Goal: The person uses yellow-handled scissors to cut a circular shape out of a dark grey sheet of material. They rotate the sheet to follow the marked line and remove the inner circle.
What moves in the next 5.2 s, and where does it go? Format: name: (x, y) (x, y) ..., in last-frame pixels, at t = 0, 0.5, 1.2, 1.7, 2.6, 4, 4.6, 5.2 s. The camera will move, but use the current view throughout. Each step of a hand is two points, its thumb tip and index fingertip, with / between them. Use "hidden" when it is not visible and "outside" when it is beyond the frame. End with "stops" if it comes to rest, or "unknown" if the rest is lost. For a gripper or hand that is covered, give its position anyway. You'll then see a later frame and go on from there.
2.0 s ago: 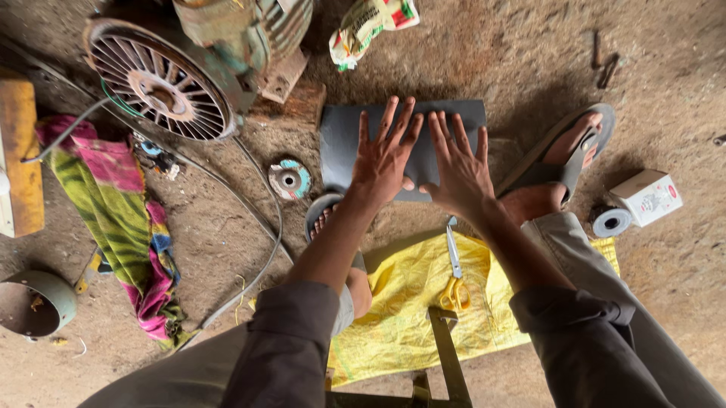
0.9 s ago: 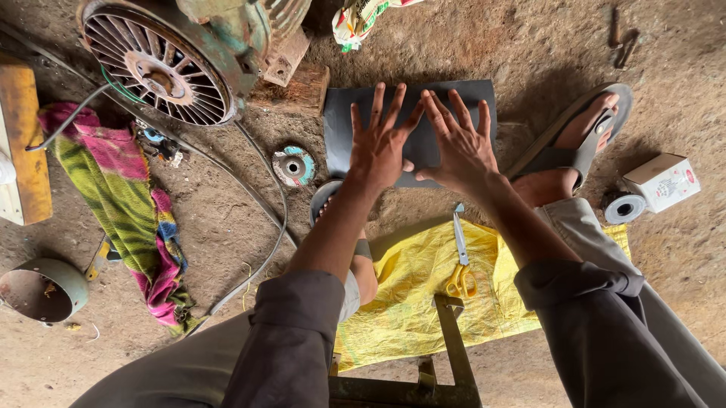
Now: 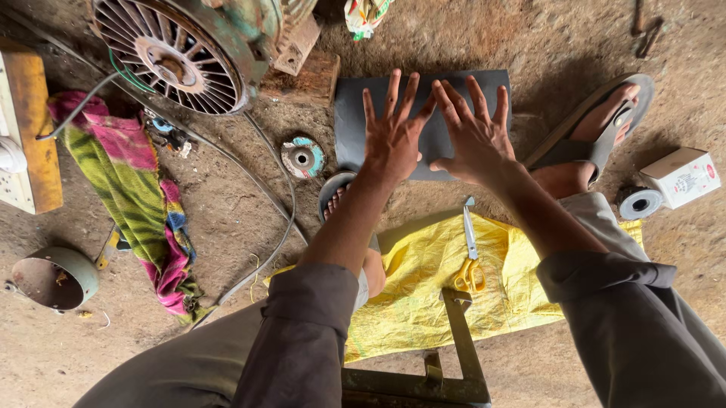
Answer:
dark grey sheet with a marked circle: (424, 126) (424, 126) (424, 126) (424, 126) (424, 126) (517, 182) outside hidden
yellow-handled scissors: (472, 256) (472, 256) (472, 256) (472, 256) (472, 256) (472, 256) (472, 256) (595, 201)
left hand: (418, 160)/(435, 91) (414, 161)/(432, 95) (412, 159)/(432, 93) (407, 144)/(438, 86) (423, 148)/(425, 81) (307, 206)/(373, 164) outside/(483, 296) outside
right hand: (433, 171)/(440, 83) (459, 172)/(433, 93) (470, 151)/(457, 96) (455, 189)/(475, 133) (503, 153)/(552, 120) (488, 348)/(568, 336) outside (566, 207)/(598, 185)

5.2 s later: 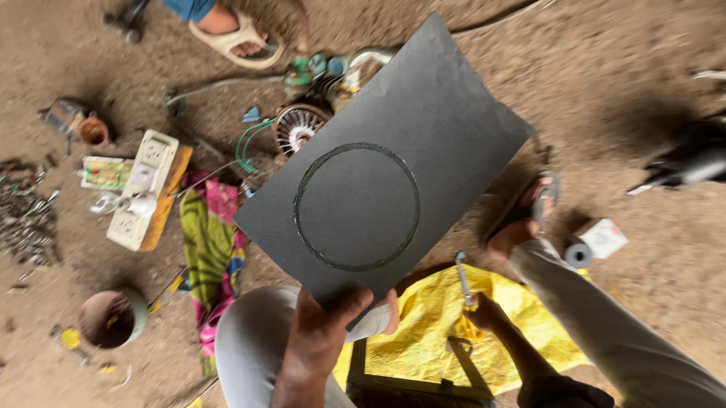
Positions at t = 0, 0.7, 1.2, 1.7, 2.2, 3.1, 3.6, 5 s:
dark grey sheet with a marked circle: (386, 170) (429, 148) (405, 169) (385, 140) (267, 212) (282, 254) (260, 222) (348, 198)
yellow-handled scissors: (467, 300) (499, 294) (511, 247) (613, 232) (520, 270) (364, 332) (399, 322) (393, 338)
left hand: (364, 295)/(361, 267) (390, 280)/(390, 256) (386, 273)/(377, 237) (371, 232)/(365, 205) (351, 224)/(352, 210) (341, 284)/(325, 268) (307, 304)/(297, 278) (342, 330)/(333, 308)
right hand: (457, 311)/(469, 294) (488, 303)/(500, 287) (510, 263)/(509, 242) (589, 223)/(586, 211) (482, 222)/(485, 213) (372, 356)/(370, 320) (405, 366)/(402, 313) outside/(391, 322)

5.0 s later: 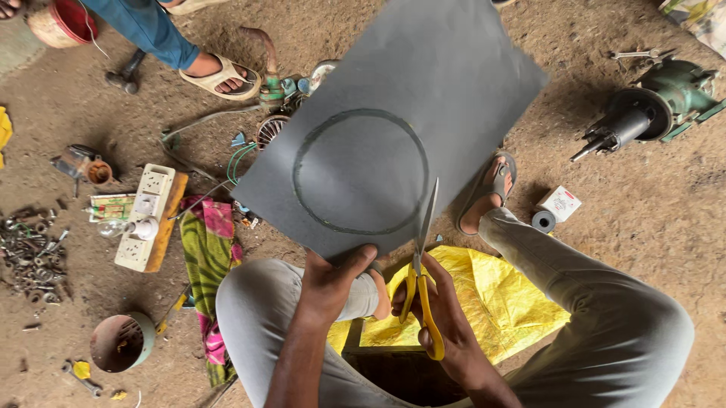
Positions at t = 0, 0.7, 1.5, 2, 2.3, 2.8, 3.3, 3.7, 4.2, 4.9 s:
dark grey sheet with a marked circle: (395, 127) (391, 120) (388, 122) (382, 123) (383, 122) (379, 123) (355, 160) (381, 182) (363, 187) (360, 183)
yellow-handled scissors: (417, 270) (419, 268) (419, 268) (417, 267) (418, 267) (416, 266) (470, 317) (421, 297) (418, 297) (419, 289)
left hand: (369, 254)/(362, 233) (370, 254)/(365, 234) (371, 255)/(366, 239) (371, 255)/(364, 239) (370, 255)/(364, 235) (368, 253)/(361, 232) (350, 244)/(350, 240) (352, 248)/(353, 240) (365, 258)/(362, 241) (357, 251)/(357, 246)
right hand: (417, 331)/(418, 255) (422, 332)/(419, 254) (419, 332)/(419, 254) (417, 330)/(420, 253) (417, 330)/(419, 253) (419, 331)/(419, 256) (504, 371)/(460, 305) (482, 338)/(417, 287) (470, 337)/(412, 294) (472, 315)/(417, 282)

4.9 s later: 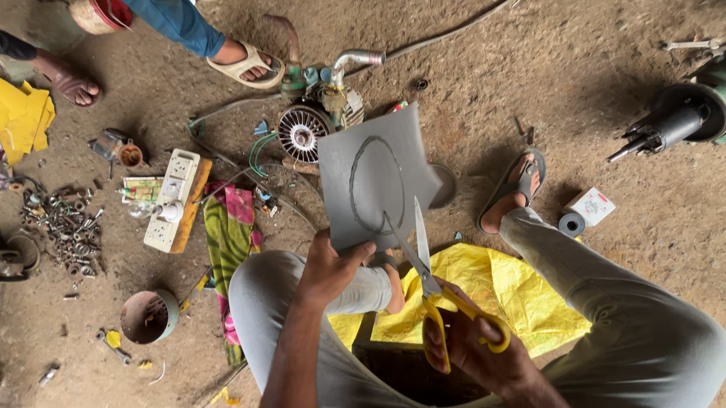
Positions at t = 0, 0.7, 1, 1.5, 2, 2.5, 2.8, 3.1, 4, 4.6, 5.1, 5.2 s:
dark grey sheet with a marked circle: (378, 178) (406, 200) (416, 205) (407, 195) (398, 203) (397, 186) (372, 173) (376, 173) (387, 175) (427, 188) (409, 174) (407, 172)
yellow-handled scissors: (432, 290) (478, 296) (591, 351) (462, 314) (440, 299) (430, 290) (411, 287) (409, 286) (415, 289) (403, 281) (386, 285) (386, 284)
left hand: (371, 247)/(372, 242) (354, 265)/(355, 234) (336, 257)/(338, 231) (362, 264)/(360, 237) (371, 254)/(373, 239) (367, 249)/(368, 253) (362, 237)/(363, 237) (359, 239)/(364, 232) (359, 244)/(359, 234) (360, 239)/(355, 220) (366, 239)/(360, 221) (367, 237)/(361, 219)
right hand: (485, 321)/(431, 282) (549, 338)/(486, 295) (574, 365)/(522, 306) (541, 358)/(461, 310) (502, 327)/(438, 291) (486, 319)/(430, 289) (461, 318)/(408, 295) (458, 316)/(405, 300) (474, 315)/(413, 303) (447, 311)/(397, 286) (403, 325)/(384, 276) (401, 327)/(382, 277)

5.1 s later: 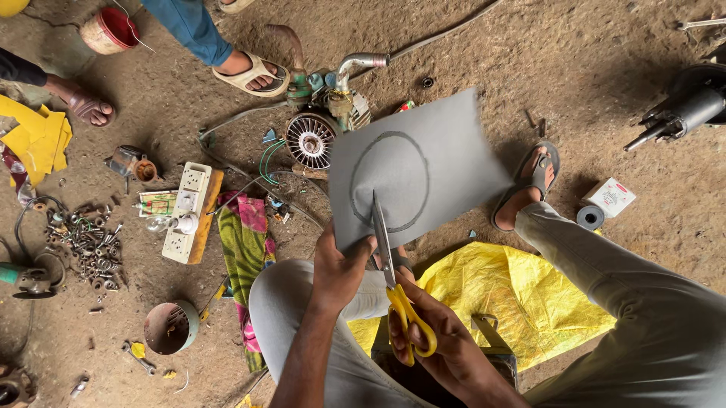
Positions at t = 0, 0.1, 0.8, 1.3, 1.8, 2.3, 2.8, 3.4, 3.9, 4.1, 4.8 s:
dark grey sheet with a marked circle: (411, 172) (408, 170) (416, 170) (419, 170) (430, 179) (440, 192) (463, 184) (400, 215) (380, 227) (380, 225) (384, 231)
yellow-handled scissors: (392, 286) (392, 284) (396, 270) (397, 269) (405, 272) (416, 298) (412, 296) (408, 299) (412, 293) (410, 292) (413, 304)
left hand: (371, 240)/(365, 222) (372, 238)/(365, 221) (376, 239)/(371, 220) (379, 246)/(374, 229) (388, 259)/(387, 236) (331, 216)/(318, 247) (329, 217)/(317, 249) (326, 216)/(315, 251) (332, 222)/(327, 254) (330, 224)/(328, 255) (325, 229)/(326, 256)
right hand: (410, 325)/(391, 277) (408, 327)/(389, 277) (418, 304)/(396, 260) (408, 307)/(393, 262) (411, 317)/(404, 262) (431, 354)/(418, 301) (428, 339)/(443, 324) (430, 340)/(439, 327) (434, 326)/(417, 300) (435, 326)/(416, 303) (435, 335)/(416, 314)

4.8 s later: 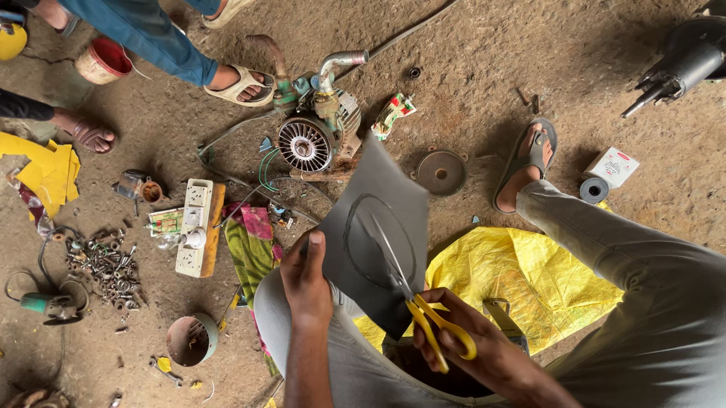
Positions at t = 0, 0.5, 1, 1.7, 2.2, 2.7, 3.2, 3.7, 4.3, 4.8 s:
dark grey sheet with a marked circle: (375, 230) (376, 225) (379, 209) (402, 193) (396, 184) (344, 190) (339, 204) (343, 193) (381, 182) (406, 181)
yellow-handled scissors: (412, 299) (485, 312) (449, 320) (444, 325) (413, 304) (385, 303) (383, 293) (383, 284) (444, 302) (459, 284)
left hand: (315, 235)/(321, 261) (295, 230)/(309, 228) (310, 240)/(327, 234) (304, 253)/(321, 242) (302, 258)/(317, 239) (295, 249)/(301, 233) (296, 248)/(312, 226) (294, 250)/(311, 229) (331, 205)/(340, 203) (353, 201)/(358, 221)
right hand: (436, 329)/(418, 309) (504, 395)/(463, 351) (538, 346)/(463, 337) (519, 345)/(452, 346) (470, 326)/(416, 320) (413, 332)/(384, 311) (410, 318)/(382, 298) (402, 314)/(383, 291) (466, 360)/(450, 307) (474, 337)/(467, 296)

